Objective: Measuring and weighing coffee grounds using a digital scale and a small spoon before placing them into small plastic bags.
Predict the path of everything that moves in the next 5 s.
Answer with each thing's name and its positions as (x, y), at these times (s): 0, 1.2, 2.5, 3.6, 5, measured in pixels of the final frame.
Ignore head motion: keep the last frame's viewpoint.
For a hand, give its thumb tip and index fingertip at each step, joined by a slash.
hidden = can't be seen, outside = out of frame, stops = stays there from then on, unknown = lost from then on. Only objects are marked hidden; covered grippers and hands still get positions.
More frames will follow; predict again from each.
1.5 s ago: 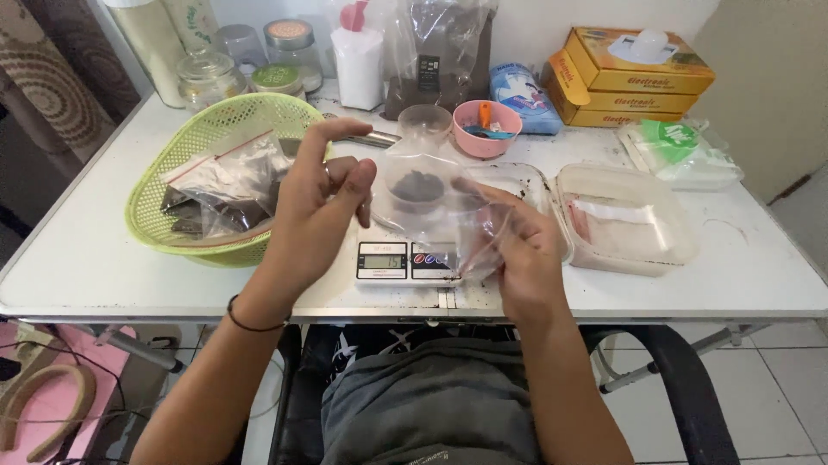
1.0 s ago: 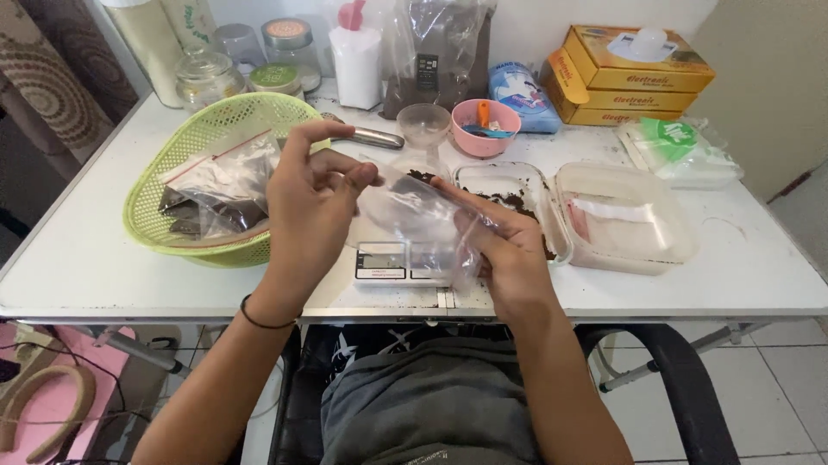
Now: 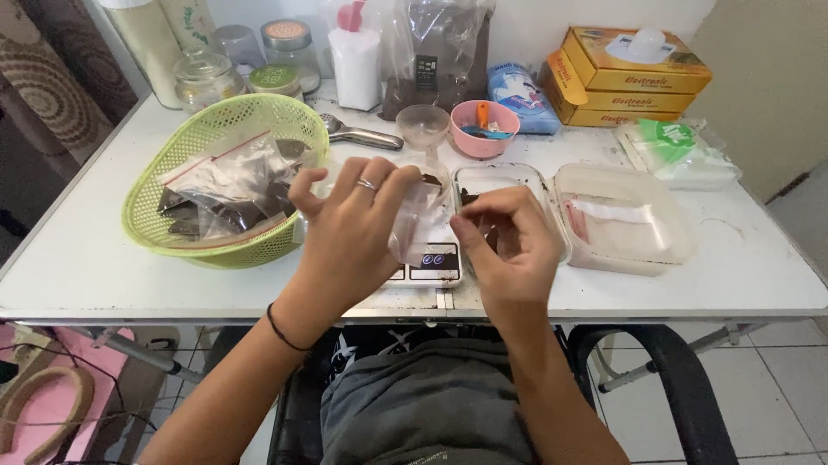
small clear zip bag: (404, 217) (401, 240) (404, 206) (415, 246) (388, 213)
left hand: (397, 215)/(410, 184) (408, 203)/(429, 209) (326, 144)/(308, 106) (398, 233)/(426, 217) (394, 221)/(395, 182)
right hand: (452, 215)/(465, 214) (415, 258)/(401, 242) (455, 229)/(439, 186) (410, 272)/(402, 238) (492, 269)/(474, 268)

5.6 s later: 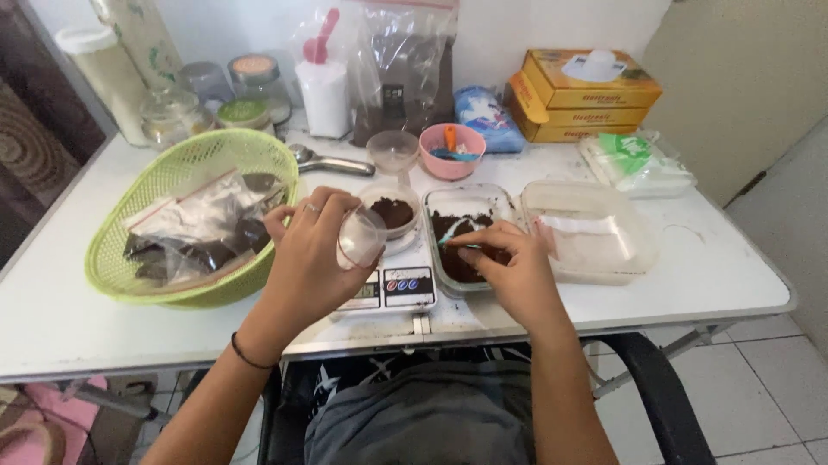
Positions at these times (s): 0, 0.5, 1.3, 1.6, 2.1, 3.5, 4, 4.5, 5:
small clear zip bag: (358, 240) (357, 240) (347, 238) (345, 228) stops
small teal plastic spoon: (458, 243) (466, 239) (431, 193) (410, 192) (399, 212) (415, 186) (400, 217) (410, 200) (364, 201)
left hand: (376, 257)/(358, 215) (377, 256)/(356, 217) (375, 253)/(348, 224) (375, 242)/(344, 214) (381, 247)/(353, 214) (365, 243)/(341, 218) (368, 246)/(345, 217) (363, 247)/(337, 218) (367, 241)/(340, 220)
right hand: (461, 250)/(452, 239) (465, 240)/(457, 229) (451, 199)/(449, 184) (428, 190)/(424, 181) (418, 203)/(410, 198) (436, 194)/(426, 185) (420, 216)/(412, 204) (446, 200)/(439, 190) (395, 222)/(384, 207)

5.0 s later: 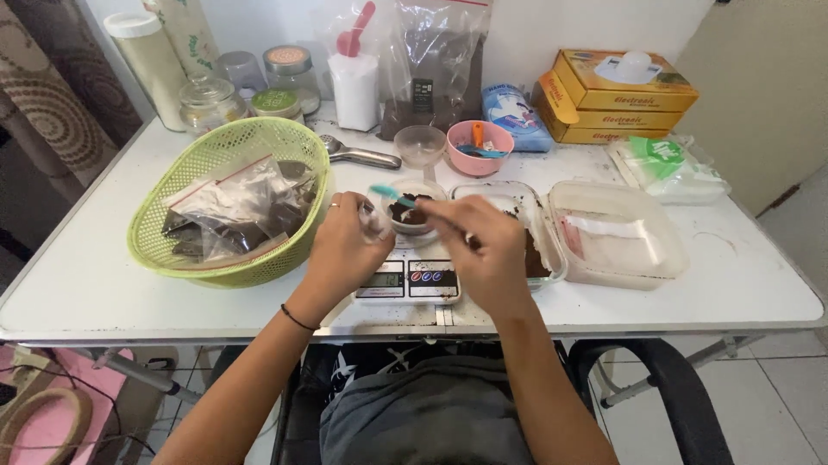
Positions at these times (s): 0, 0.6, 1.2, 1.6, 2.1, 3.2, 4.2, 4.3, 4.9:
small teal plastic spoon: (397, 196) (442, 209) (429, 218) (437, 201) (424, 210) (425, 217) (399, 218) (391, 219) (440, 213)
left hand: (393, 236)/(367, 214) (399, 233)/(375, 214) (400, 233)/(375, 214) (396, 239)/(366, 209) (399, 238)/(369, 206) (391, 219)/(368, 203) (392, 233)/(365, 210) stops
right hand: (426, 218)/(416, 203) (458, 205)/(446, 201) (455, 209)/(445, 204) (476, 193)/(466, 189) (451, 201)/(442, 196) (451, 216)/(442, 209) (425, 222)/(414, 211) (416, 227)/(405, 215) (457, 209)/(449, 203)

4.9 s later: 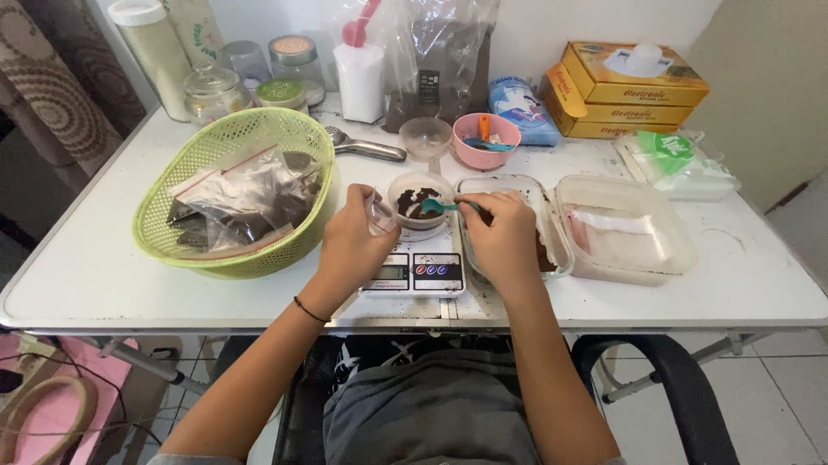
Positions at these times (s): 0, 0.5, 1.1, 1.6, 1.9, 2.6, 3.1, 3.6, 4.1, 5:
small teal plastic spoon: (446, 207) (429, 213) (436, 201) (408, 214) (409, 191) (429, 208) (432, 216) (446, 207) (438, 216) (441, 208)
right hand: (464, 203)/(456, 197) (462, 213)/(452, 206) (478, 200)/(468, 195) (438, 220)/(427, 206) (448, 204)/(436, 193) (462, 211)/(451, 201) (460, 219)/(447, 214) (458, 209)/(452, 210) (462, 223)/(452, 219) (477, 211)/(467, 206)

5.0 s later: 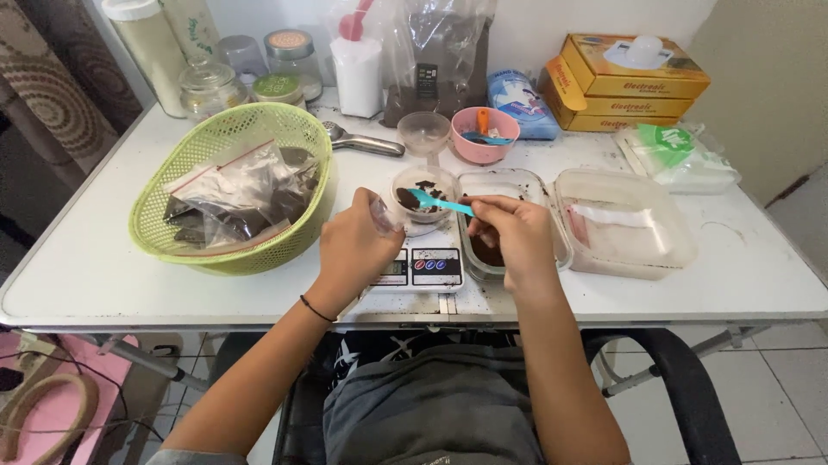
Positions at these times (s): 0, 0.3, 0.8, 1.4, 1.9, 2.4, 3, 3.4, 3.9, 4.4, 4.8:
small clear zip bag: (384, 216) (388, 217) (383, 213) (373, 199) (380, 199) (381, 198) (378, 199) (382, 200) (376, 199) (379, 202) (384, 202)
small teal plastic spoon: (439, 203) (425, 212) (428, 186) (433, 197) (439, 187) (443, 212) (436, 208) (425, 203) (427, 189) (430, 213) (439, 221)
left hand: (401, 232)/(377, 211) (407, 229)/(381, 209) (401, 222)/(377, 204) (390, 205)/(373, 192) (394, 201)/(385, 185) (393, 201)/(385, 185) (385, 207)/(370, 188) (393, 207)/(374, 193) (386, 210)/(369, 190) (387, 206)/(380, 187) (393, 208)/(384, 188)
right hand: (475, 206)/(465, 201) (457, 219)/(448, 209) (460, 206)/(457, 191) (456, 219)/(449, 205) (456, 208)/(448, 195) (462, 216)/(455, 210) (470, 218)/(461, 209) (455, 215)/(444, 202) (458, 202)/(460, 199) (450, 215)/(451, 215) (458, 230)/(458, 228)

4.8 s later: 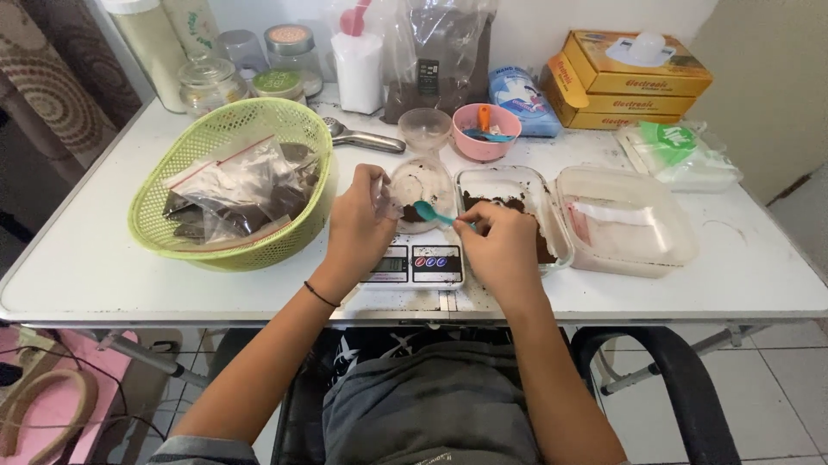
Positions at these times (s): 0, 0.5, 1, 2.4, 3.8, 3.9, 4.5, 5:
small teal plastic spoon: (440, 217) (415, 215) (430, 200) (433, 197) (433, 212) (434, 209) (421, 230) (420, 244)
right hand: (458, 225)/(459, 223) (431, 231)/(429, 233) (449, 219)/(449, 221) (442, 219)/(445, 221) (451, 231)/(448, 230) (449, 229)/(451, 232) (432, 254)/(441, 258) (430, 265)/(441, 275)

